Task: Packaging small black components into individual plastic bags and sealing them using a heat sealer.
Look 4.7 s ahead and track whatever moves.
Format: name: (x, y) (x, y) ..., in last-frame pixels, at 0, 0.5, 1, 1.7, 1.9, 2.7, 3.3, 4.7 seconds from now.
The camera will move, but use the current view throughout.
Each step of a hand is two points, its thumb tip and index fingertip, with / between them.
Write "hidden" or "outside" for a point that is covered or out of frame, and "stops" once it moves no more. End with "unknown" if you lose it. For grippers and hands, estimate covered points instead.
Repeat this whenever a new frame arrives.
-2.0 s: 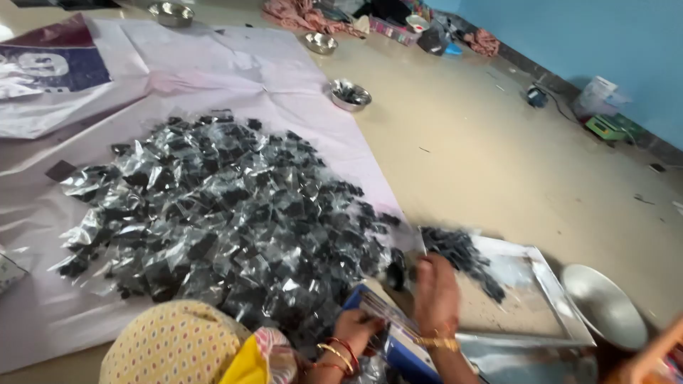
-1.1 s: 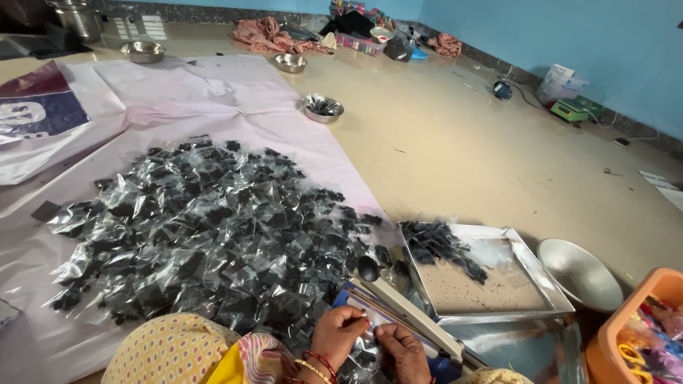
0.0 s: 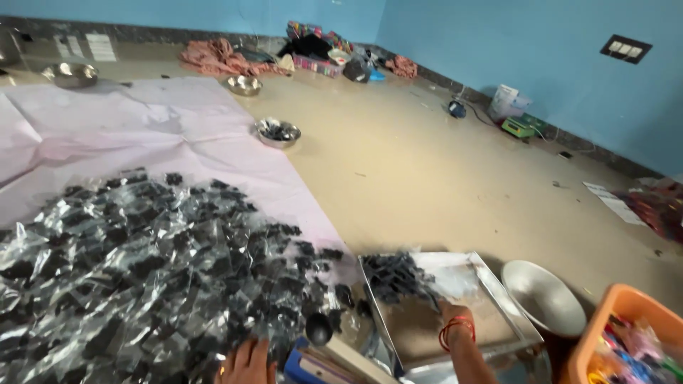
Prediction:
blue heat sealer with lever: (339, 365) (339, 365) (339, 365) (339, 365) (339, 365) (339, 365) (334, 380) (361, 366)
small clear bag of black components: (432, 299) (403, 337) outside outside outside outside (341, 378) outside
left hand: (273, 368)/(265, 334) (348, 382)/(354, 381) outside/(356, 379) (344, 381)/(344, 375) (340, 374)/(342, 369) (341, 383)/(337, 379) (344, 373)/(337, 375) outside
right hand: (439, 298)/(443, 310) (434, 347)/(434, 345) outside/(372, 379) outside/(373, 371) (367, 383)/(371, 375) outside (303, 315)/(316, 322) outside/(377, 380)

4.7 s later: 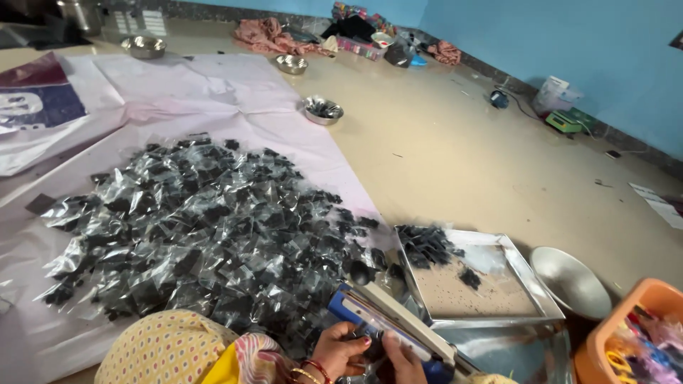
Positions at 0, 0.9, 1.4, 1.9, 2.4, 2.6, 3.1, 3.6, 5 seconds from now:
blue heat sealer with lever: (395, 325) (395, 325) (395, 325) (395, 325) (395, 325) (395, 325) (395, 325) (395, 325) (380, 319)
small clear bag of black components: (470, 278) (471, 282) (441, 298) (383, 333) (385, 330) (378, 335) (372, 337) (370, 336) (363, 329)
right hand: (394, 336)/(395, 330) (483, 277)/(487, 277) (455, 295)/(457, 291) (399, 343)/(394, 331) (393, 333)/(398, 318) (392, 332)/(399, 322) (391, 336)/(386, 335) (401, 281)/(401, 277) (349, 268)/(352, 273)

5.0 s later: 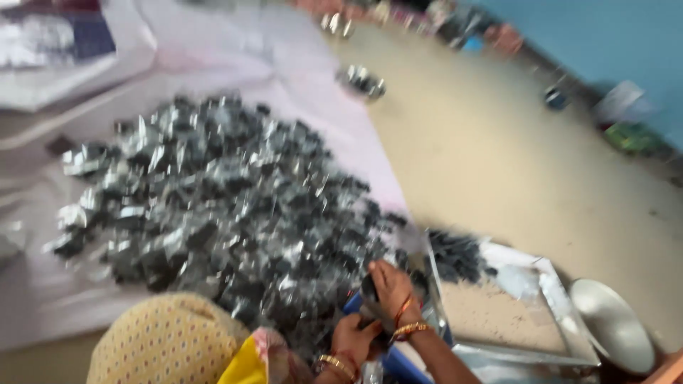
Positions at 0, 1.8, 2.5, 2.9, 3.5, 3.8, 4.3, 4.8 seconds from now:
blue heat sealer with lever: (400, 336) (414, 330) (414, 330) (414, 330) (414, 330) (414, 330) (414, 330) (402, 329)
small clear bag of black components: hidden (485, 301) (414, 348) (410, 357) (395, 345) (389, 347) (391, 339) (387, 334)
right hand: (372, 270)/(375, 275) (511, 313)/(511, 309) (438, 355)/(436, 347) (423, 365)/(417, 352) (410, 344)/(412, 340) (402, 350)/(403, 343) (439, 309)/(439, 308) (382, 266)/(384, 280)

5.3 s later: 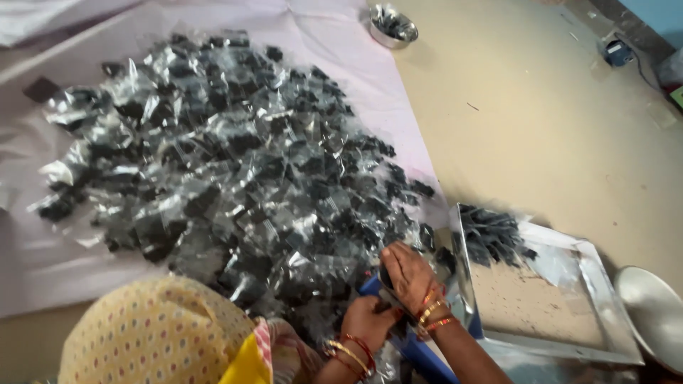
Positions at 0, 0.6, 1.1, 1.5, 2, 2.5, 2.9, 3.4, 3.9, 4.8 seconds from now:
blue heat sealer with lever: (416, 325) (432, 346) (454, 337) stops
small clear bag of black components: (395, 320) (397, 333) (407, 350) (404, 352) (401, 347) hidden hidden hidden hidden hidden
small clear bag of black components: hidden hidden hidden hidden hidden hidden (497, 267) (438, 342) (425, 347) (415, 349)
left hand: (401, 310)/(387, 320) (399, 319)/(393, 325) (407, 346)/(403, 342) (410, 338)/(408, 336) (405, 327)/(399, 327) (338, 275)/(329, 235) (349, 278)/(351, 258) (416, 321)/(422, 323) (423, 328)/(430, 321) (423, 343)/(423, 335)
right hand: (387, 254)/(389, 259) (466, 274)/(455, 264) (424, 335)/(422, 334) (425, 342)/(420, 341) (421, 341)/(419, 346) (514, 282)/(506, 286) (506, 262)/(502, 271) (480, 357)/(476, 351) (438, 353)/(441, 334) (434, 356)/(434, 352)

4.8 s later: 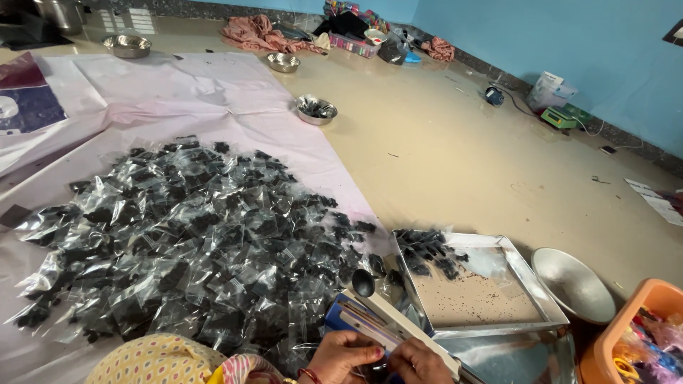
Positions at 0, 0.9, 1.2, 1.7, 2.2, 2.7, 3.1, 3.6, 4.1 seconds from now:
blue heat sealer with lever: (386, 323) (386, 323) (370, 325) (368, 326) (375, 331) (391, 332) stops
small clear bag of black components: (376, 361) (366, 345) (367, 341) (368, 341) (361, 340) (369, 354) (372, 367) (370, 363) (370, 370)
left hand: (376, 349)/(378, 344) (364, 340)/(362, 337) (365, 334)/(360, 334) (365, 333)/(360, 335) (364, 333)/(359, 336) (363, 341)/(360, 337) (370, 354)/(367, 355) (369, 340)/(369, 350) (374, 357)/(366, 357)
right hand: (395, 364)/(395, 360) (395, 333)/(406, 320) (358, 267)/(355, 265) (336, 275)/(348, 285) (335, 282)/(337, 280) (431, 326)/(421, 327) (384, 353)/(380, 353) (389, 357)/(387, 359) (389, 354)/(383, 358)

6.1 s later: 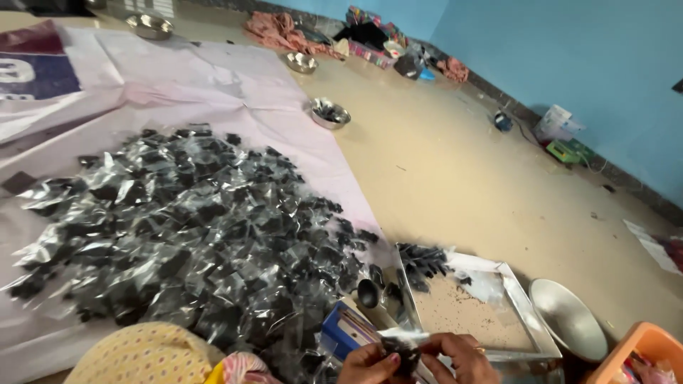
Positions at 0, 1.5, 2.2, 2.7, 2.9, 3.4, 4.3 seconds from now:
blue heat sealer with lever: (374, 329) (374, 329) (374, 329) (374, 329) (374, 329) (372, 344) (376, 346)
small clear bag of black components: (401, 353) (378, 364) (362, 357) (365, 361) (366, 362) (364, 352) (363, 359)
left hand: (394, 356)/(401, 352) (382, 353)/(388, 344) (353, 347)/(352, 351) (358, 343)/(357, 347) (360, 343)/(361, 347) (363, 338)/(356, 343) (362, 343)/(355, 345)
right hand: (424, 358)/(424, 345) (398, 367)/(387, 352) (378, 357)/(378, 357) (385, 358)/(389, 355) (391, 328)/(394, 326) (351, 285)/(354, 290) (361, 289)/(359, 285)

